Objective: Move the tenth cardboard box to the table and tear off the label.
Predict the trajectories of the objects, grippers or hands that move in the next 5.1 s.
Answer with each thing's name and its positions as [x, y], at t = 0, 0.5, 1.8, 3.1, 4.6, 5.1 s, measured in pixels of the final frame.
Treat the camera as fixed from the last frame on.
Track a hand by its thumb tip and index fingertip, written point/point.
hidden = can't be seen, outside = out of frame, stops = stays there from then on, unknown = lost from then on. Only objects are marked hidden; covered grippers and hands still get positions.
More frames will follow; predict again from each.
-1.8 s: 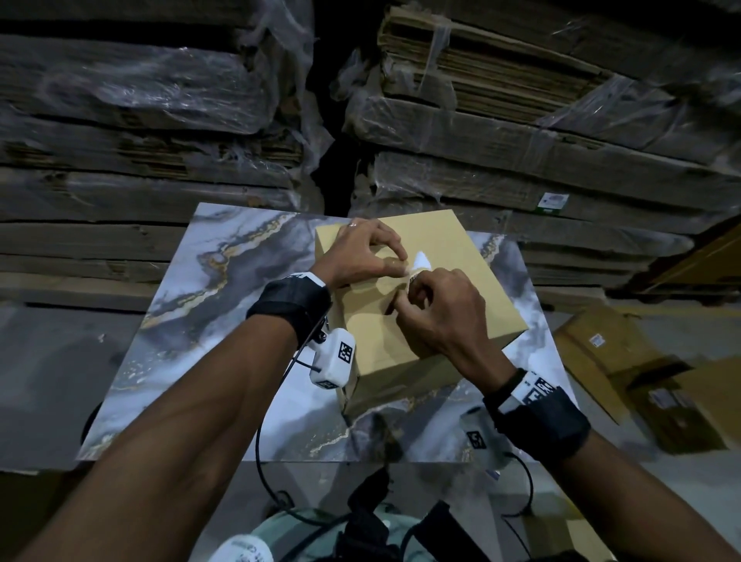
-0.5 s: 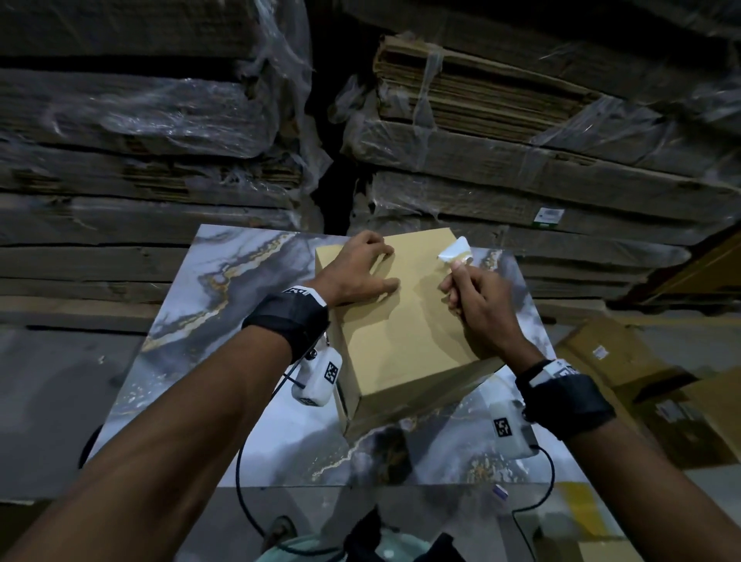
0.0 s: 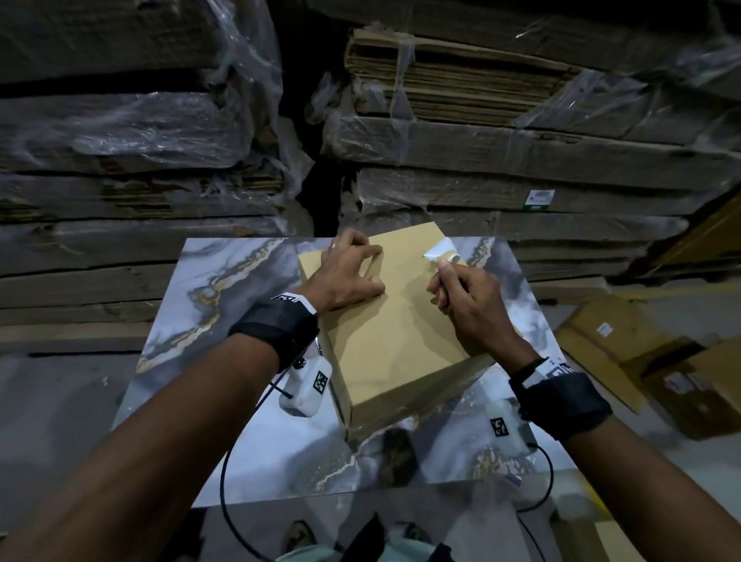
left hand: [382, 283]/[378, 252] [366, 279]/[379, 260] [395, 281]/[369, 232] [388, 286]/[370, 233] [388, 286]/[366, 229] [401, 278]/[373, 247]

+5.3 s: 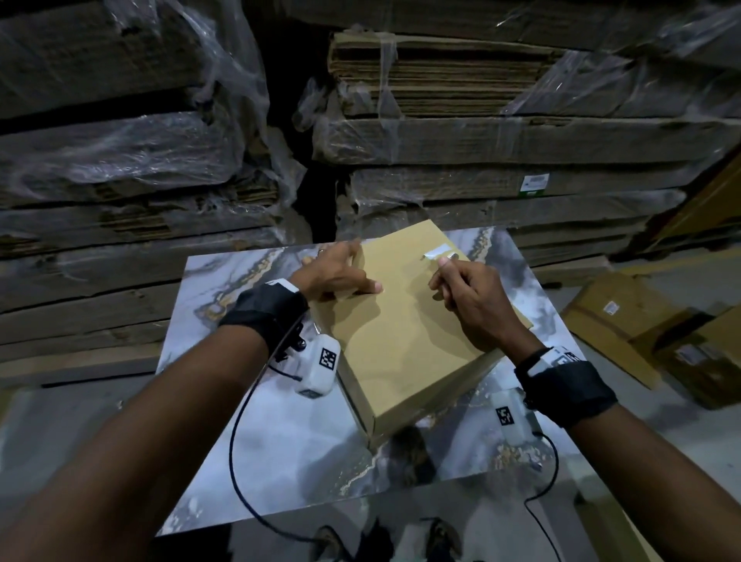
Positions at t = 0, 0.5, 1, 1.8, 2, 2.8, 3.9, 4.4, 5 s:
small white label: [438, 253] [438, 249] [437, 252] [439, 250] [439, 251] [438, 254] [429, 257] [456, 237] [452, 226]
left hand: [388, 287]/[366, 267] [403, 280]/[367, 245] [385, 283]/[368, 246] [378, 314]/[385, 299] [383, 313]/[384, 299] [370, 321]/[383, 296] [380, 331]/[393, 286] [381, 330]/[394, 291] [391, 329]/[397, 277]
right hand: [445, 254]/[436, 289] [444, 255]/[435, 289] [442, 255]/[433, 289] [445, 255]/[435, 289] [444, 255]/[436, 290] [443, 260]/[435, 291] [434, 262]/[432, 293] [467, 243]/[437, 276] [463, 241]/[436, 272]

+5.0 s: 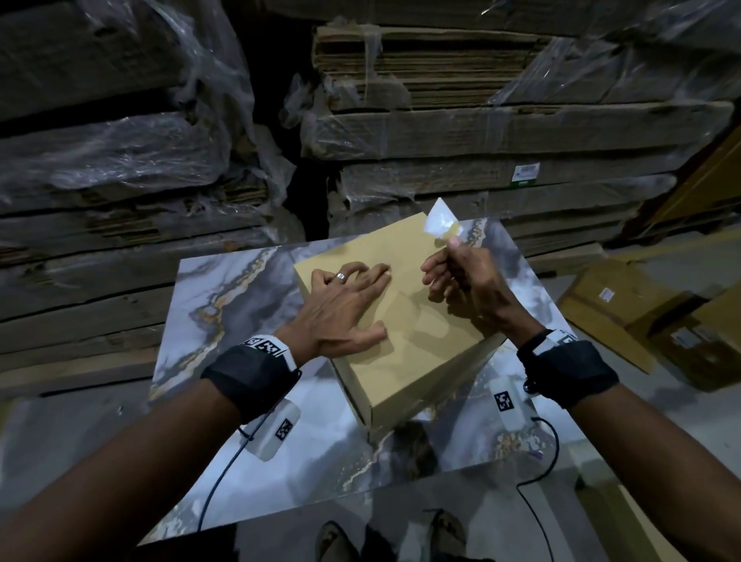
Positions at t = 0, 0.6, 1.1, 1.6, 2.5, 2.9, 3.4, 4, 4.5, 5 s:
plain tan cardboard box: [403, 319] [403, 319] [403, 319] [403, 319] [396, 325] [403, 324] [364, 356] outside outside outside
small white label: [441, 219] [442, 226] [443, 224] [442, 224] [429, 232] [411, 253] [362, 280] [47, 488] outside outside
left hand: [384, 325]/[389, 272] [369, 312]/[366, 280] [387, 334]/[404, 310] [390, 325]/[410, 306] [371, 320]/[335, 280] [371, 313]/[320, 281] [321, 349]/[267, 325] outside outside outside
right hand: [453, 233]/[427, 266] [454, 237]/[429, 268] [451, 241]/[430, 272] [450, 241]/[431, 272] [430, 253]/[431, 256] [412, 267]/[426, 259] [367, 297]/[378, 297] [49, 523]/[97, 474] outside outside

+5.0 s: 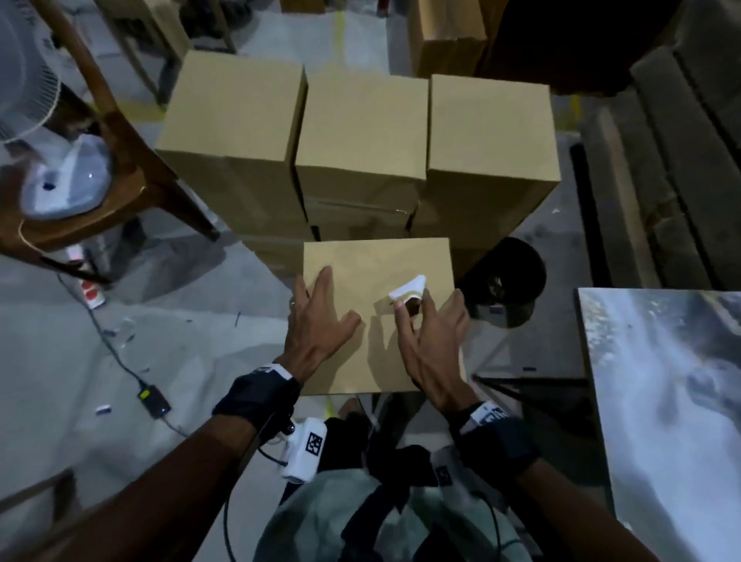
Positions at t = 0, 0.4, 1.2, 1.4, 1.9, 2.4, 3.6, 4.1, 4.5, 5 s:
plain tan cardboard box: [377, 315] [311, 326] [288, 327] [290, 327] [302, 314] stops
small white label: [409, 289] [335, 314] [305, 329] [306, 331] [322, 329] [416, 317] hidden hidden hidden hidden
left hand: [355, 315]/[325, 269] [299, 333]/[273, 298] [280, 331]/[267, 309] [284, 334]/[269, 312] [290, 332]/[286, 319] [373, 319]/[373, 320] [490, 287]/[483, 290] [493, 287]/[487, 292] [486, 287]/[482, 290] [477, 286]/[473, 289]
right hand: [402, 306]/[420, 293] [331, 325]/[352, 309] [302, 334]/[312, 327] [304, 333]/[314, 330] [323, 327]/[326, 335] [419, 320]/[406, 331] [510, 288]/[511, 288] [510, 276]/[510, 281] [511, 274]/[509, 270] [501, 269]/[498, 272]

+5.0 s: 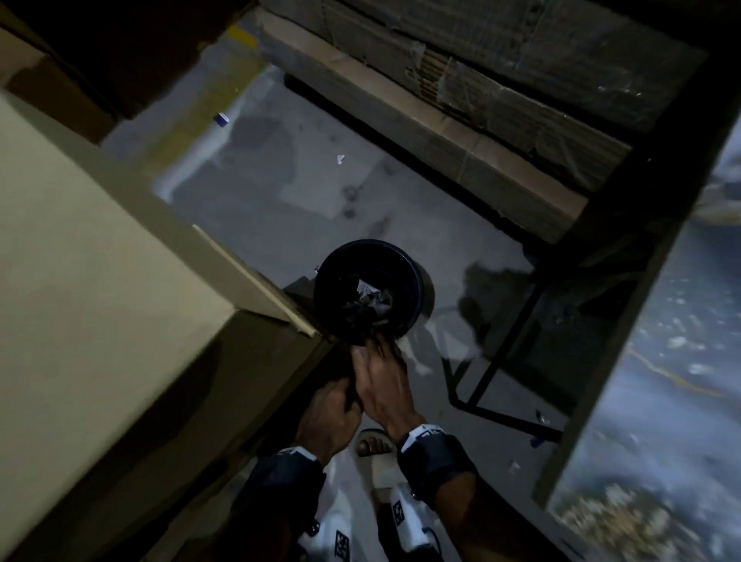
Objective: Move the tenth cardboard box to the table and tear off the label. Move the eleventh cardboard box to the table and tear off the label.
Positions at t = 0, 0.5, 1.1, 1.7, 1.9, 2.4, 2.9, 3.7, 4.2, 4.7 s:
left hand: [358, 399]/[358, 394] outside/[337, 531] outside unknown
right hand: [357, 350]/[360, 339] [369, 517]/[367, 527] outside unknown

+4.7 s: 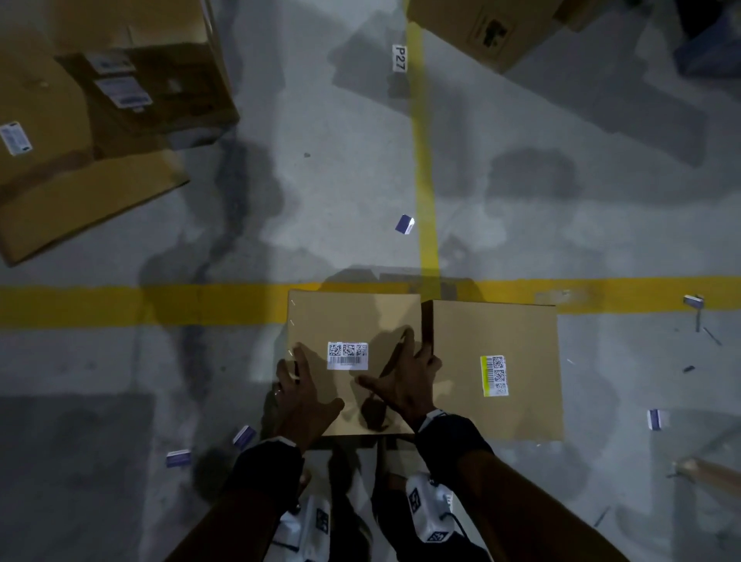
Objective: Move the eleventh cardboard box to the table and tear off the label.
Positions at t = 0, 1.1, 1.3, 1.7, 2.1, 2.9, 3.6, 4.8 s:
tan cardboard box with barcode label: [354, 363] [278, 326] hidden hidden hidden hidden hidden hidden
left hand: [342, 403]/[294, 345] [134, 557]/outside unknown
right hand: [358, 376]/[416, 330] [317, 482]/[555, 182] unknown

